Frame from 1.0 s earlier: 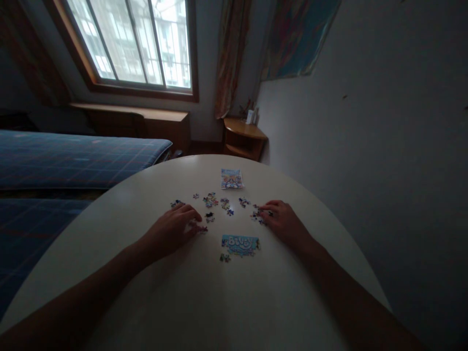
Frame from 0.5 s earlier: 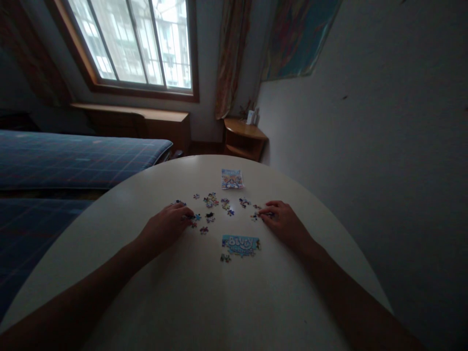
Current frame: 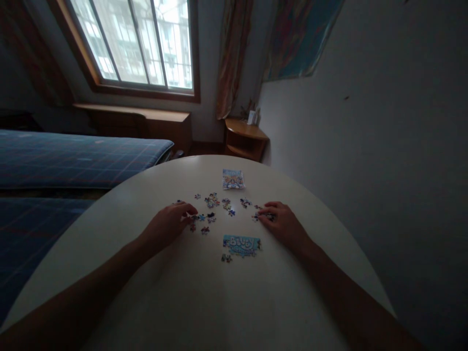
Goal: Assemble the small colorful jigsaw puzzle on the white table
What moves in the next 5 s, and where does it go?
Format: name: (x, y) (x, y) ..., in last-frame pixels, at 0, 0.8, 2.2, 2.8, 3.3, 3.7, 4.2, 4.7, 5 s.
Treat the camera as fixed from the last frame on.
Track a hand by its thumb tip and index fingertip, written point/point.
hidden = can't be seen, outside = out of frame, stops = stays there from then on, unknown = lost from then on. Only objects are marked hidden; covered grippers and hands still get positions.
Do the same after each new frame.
small colorful jigsaw piece: hidden (197, 196) (228, 227) (227, 235) hidden hidden hidden hidden hidden
left hand: (189, 218)/(196, 216) (194, 206)/(199, 200) (220, 225)/(223, 226) (214, 238)/(227, 230) (214, 239)/(227, 242) (221, 249)/(228, 249) (228, 253)/(227, 253) stops
right hand: (260, 215)/(257, 214) (262, 215)/(258, 213) (242, 230)/(241, 220) (235, 240)/(229, 238) (222, 258)/(224, 252) (237, 247)/(234, 244) (237, 247)/(234, 247) (236, 249)/(234, 248) (231, 268)/(233, 248)

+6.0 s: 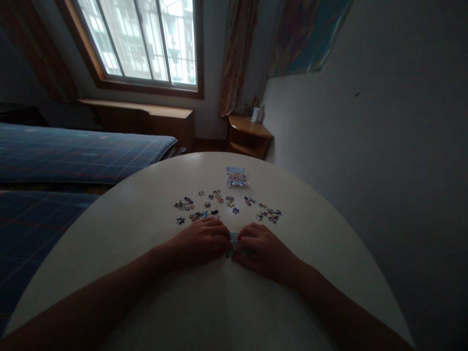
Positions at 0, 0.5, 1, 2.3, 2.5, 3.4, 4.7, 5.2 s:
left hand: (229, 248)/(230, 250) (229, 249)/(229, 251) (227, 256)/(232, 253) (180, 201)/(180, 203) (178, 195)/(179, 197) (194, 199)/(196, 198) (202, 208)/(202, 209) (196, 203)/(201, 202)
right hand: (235, 258)/(237, 255) (236, 257)/(239, 255) (235, 257)/(236, 254) (242, 245)/(237, 243) (241, 246)/(237, 243) (242, 245)/(237, 243) (242, 245)/(238, 244) (243, 246)/(237, 240)

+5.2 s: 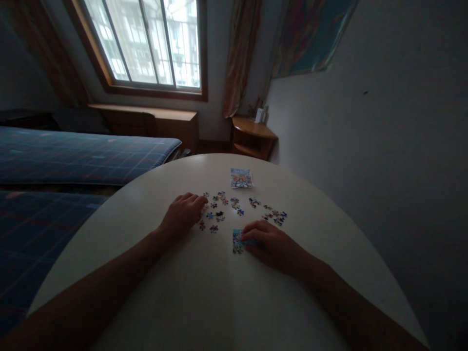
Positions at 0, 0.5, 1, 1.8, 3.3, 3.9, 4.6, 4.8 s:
left hand: (201, 204)/(206, 203) (203, 206)/(207, 206) (202, 206)/(206, 206) (206, 210)/(211, 211) (206, 210)/(209, 213) stops
right hand: (248, 248)/(242, 242) (248, 247)/(240, 241) (248, 248)/(241, 240) (266, 251)/(258, 234) (285, 215)/(278, 214) (278, 222)/(277, 222) (261, 222)/(255, 212) (266, 219)/(260, 213)

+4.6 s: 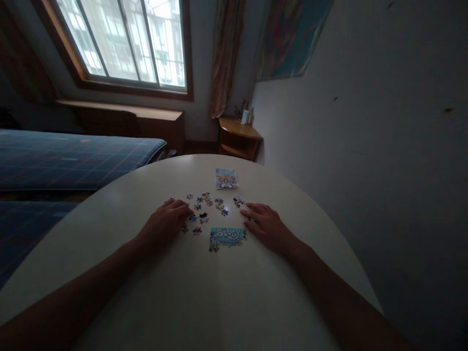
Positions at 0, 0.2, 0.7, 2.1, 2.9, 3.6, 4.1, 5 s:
yellow-green jigsaw piece: (220, 207) (220, 207) (220, 207) (220, 207) (220, 206) (227, 227) (222, 242) hidden
left hand: (189, 212)/(192, 215) (188, 213)/(192, 216) (188, 213)/(193, 216) (170, 224)/(174, 223) (210, 237)/(215, 232) (212, 245)/(221, 245) stops
right hand: (246, 221)/(240, 211) (250, 218)/(245, 213) (246, 219)/(241, 206) (234, 223)/(230, 210) (223, 208)/(223, 206) (231, 228)/(225, 227) (225, 247)/(220, 245) (227, 243)/(218, 238)

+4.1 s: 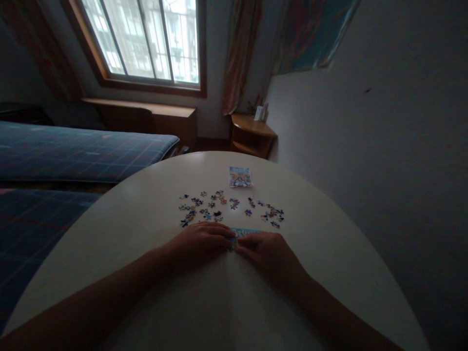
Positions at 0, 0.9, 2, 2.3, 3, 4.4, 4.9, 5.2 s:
left hand: (226, 247)/(233, 249) (225, 246)/(234, 247) (225, 246)/(231, 247) (225, 245)/(231, 248) (226, 247)/(234, 248) (225, 253)/(237, 249) (225, 253)/(235, 250) (221, 237)/(226, 231)
right hand: (239, 249)/(234, 247) (241, 245)/(232, 239) (237, 256)/(236, 246) (237, 260)/(234, 251) (240, 253)/(236, 242) (242, 249)/(238, 247) (244, 228)/(241, 219) (248, 222)/(246, 216)

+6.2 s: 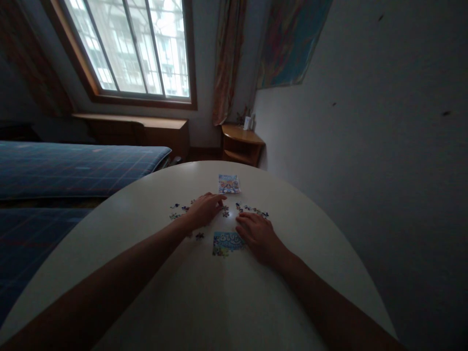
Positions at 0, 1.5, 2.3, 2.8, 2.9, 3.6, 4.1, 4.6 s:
left hand: (221, 207)/(227, 200) (219, 270)/(228, 253) (191, 231)/(191, 229) (192, 232)/(195, 231) (194, 235)/(200, 229) (190, 234)/(188, 230) (192, 234)/(188, 234) (192, 238)/(195, 236)

